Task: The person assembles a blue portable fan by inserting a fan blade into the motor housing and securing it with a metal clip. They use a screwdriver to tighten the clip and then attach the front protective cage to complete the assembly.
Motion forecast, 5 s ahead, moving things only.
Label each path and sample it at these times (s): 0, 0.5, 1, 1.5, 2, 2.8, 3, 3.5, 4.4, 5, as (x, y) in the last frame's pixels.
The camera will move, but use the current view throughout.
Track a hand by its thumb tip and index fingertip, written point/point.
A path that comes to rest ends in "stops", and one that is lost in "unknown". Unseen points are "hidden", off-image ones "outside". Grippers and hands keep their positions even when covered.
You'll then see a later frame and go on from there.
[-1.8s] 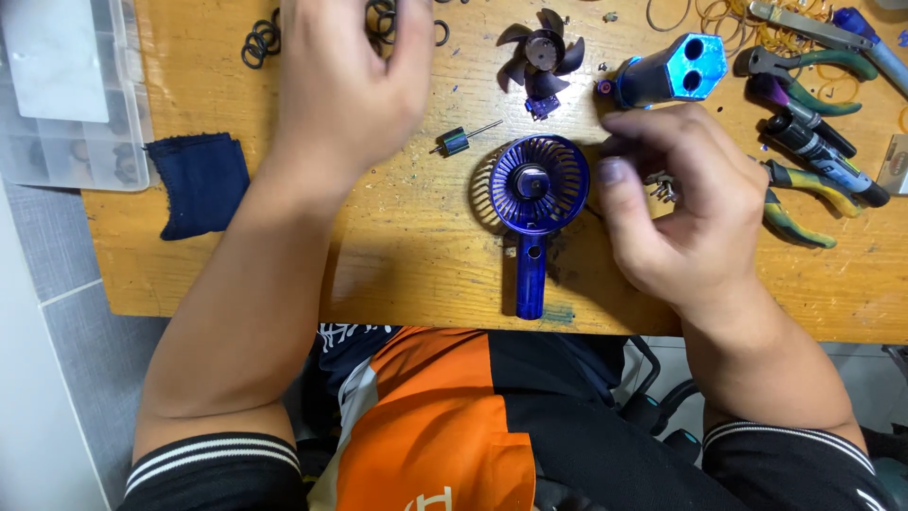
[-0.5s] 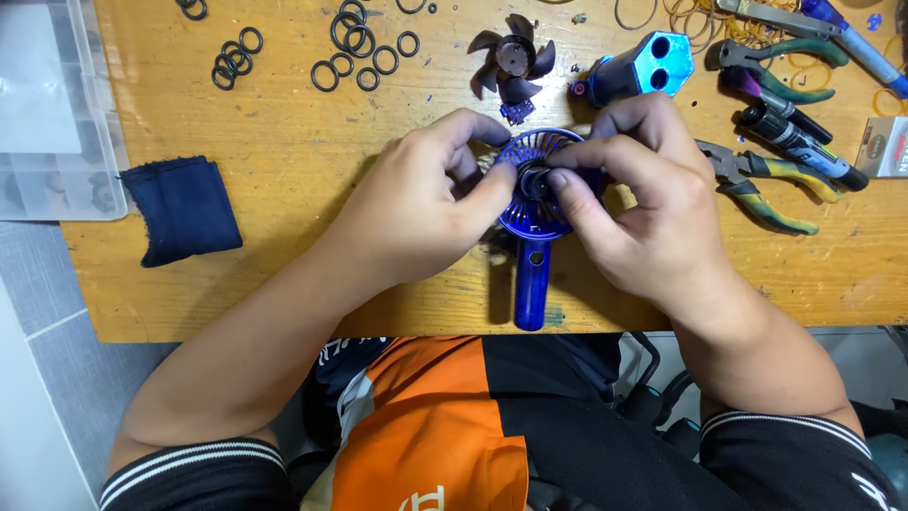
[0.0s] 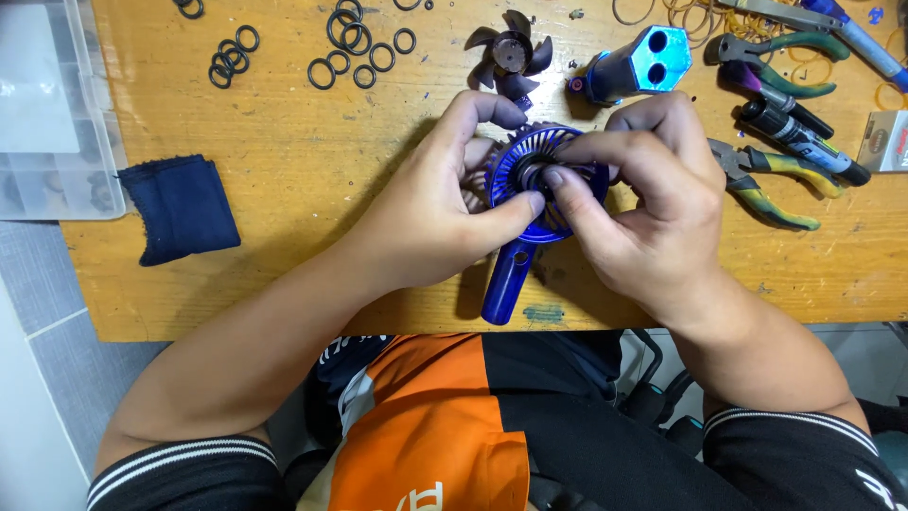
blue portable fan housing with handle: (542, 190) (535, 182) (537, 179) (538, 174) (535, 174) (537, 177) (538, 178) (536, 180) (536, 170) (549, 165)
left hand: (536, 199)/(526, 129) (528, 192)/(520, 116) (522, 190)/(521, 114) (524, 188)/(525, 102) (525, 199)/(534, 115) (531, 206)/(541, 125) (532, 206)/(543, 127) (530, 208)/(544, 126) (524, 187)/(525, 102) (517, 197)/(530, 98)
right hand: (557, 164)/(569, 148) (563, 171)/(599, 138) (564, 178)/(598, 127) (563, 176)/(621, 138) (552, 178)/(564, 164) (562, 180)/(569, 170) (560, 181)/(569, 174) (563, 180)/(569, 170) (565, 173)/(562, 151) (542, 183)/(567, 153)

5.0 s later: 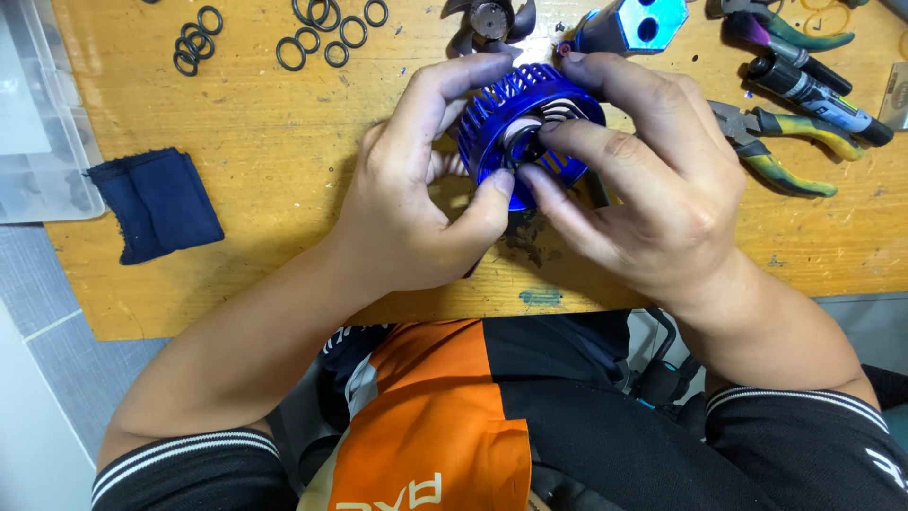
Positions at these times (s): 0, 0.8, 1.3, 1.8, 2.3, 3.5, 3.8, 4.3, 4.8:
blue portable fan housing with handle: (528, 138) (534, 148) (534, 148) (534, 149) (523, 153) (518, 156) (519, 157) (520, 161) (538, 146)
left hand: (498, 174)/(505, 64) (522, 212)/(500, 96) (521, 212)/(502, 98) (521, 211)/(502, 95) (495, 181)/(493, 105) (490, 180)/(491, 104) (491, 182)/(489, 110) (500, 178)/(500, 106) (537, 217)/(510, 82)
right hand: (524, 158)/(549, 124) (518, 170)/(568, 138) (518, 169)/(565, 137) (514, 169)/(556, 134) (508, 159)/(536, 133) (535, 143)/(531, 140) (537, 144)/(534, 140) (514, 165)/(540, 133) (544, 155)/(556, 118)

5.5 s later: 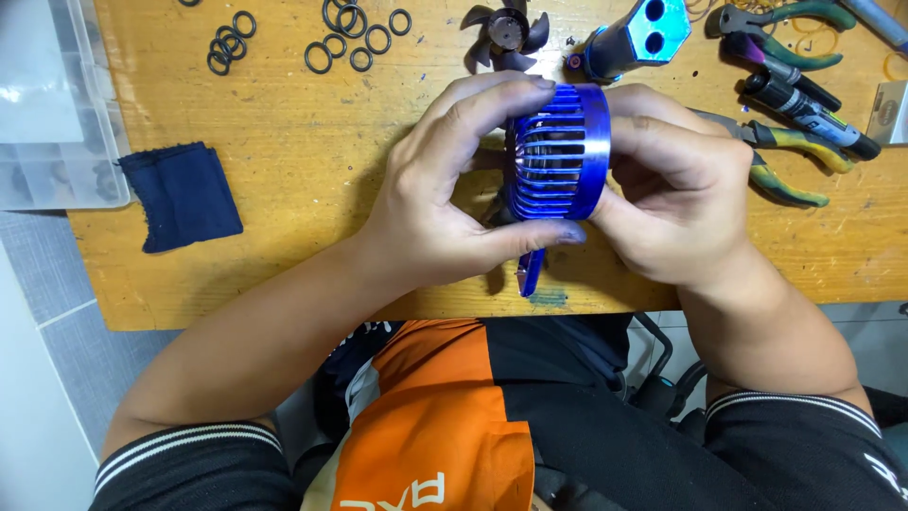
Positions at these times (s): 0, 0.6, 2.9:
blue portable fan housing with handle: (556, 156) (556, 163) (529, 240)
left hand: (574, 239)/(534, 91) (575, 249)/(541, 105) (524, 234)/(575, 194)

